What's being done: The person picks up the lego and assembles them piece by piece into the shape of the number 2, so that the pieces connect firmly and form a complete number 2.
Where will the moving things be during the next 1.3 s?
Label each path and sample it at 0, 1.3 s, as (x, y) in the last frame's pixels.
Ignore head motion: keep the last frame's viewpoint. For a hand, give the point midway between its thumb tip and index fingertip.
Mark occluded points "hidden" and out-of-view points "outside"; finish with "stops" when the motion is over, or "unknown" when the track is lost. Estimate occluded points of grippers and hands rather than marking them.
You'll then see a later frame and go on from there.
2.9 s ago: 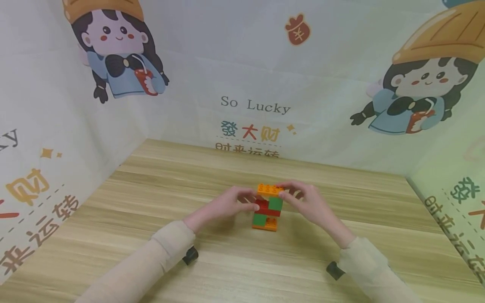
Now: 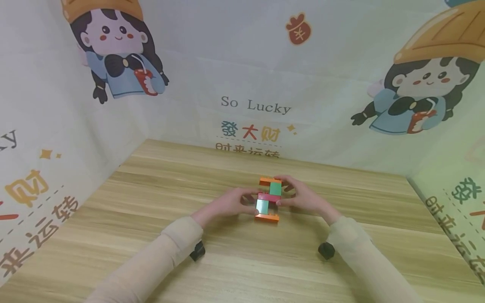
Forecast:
right hand: (267, 187) (271, 197)

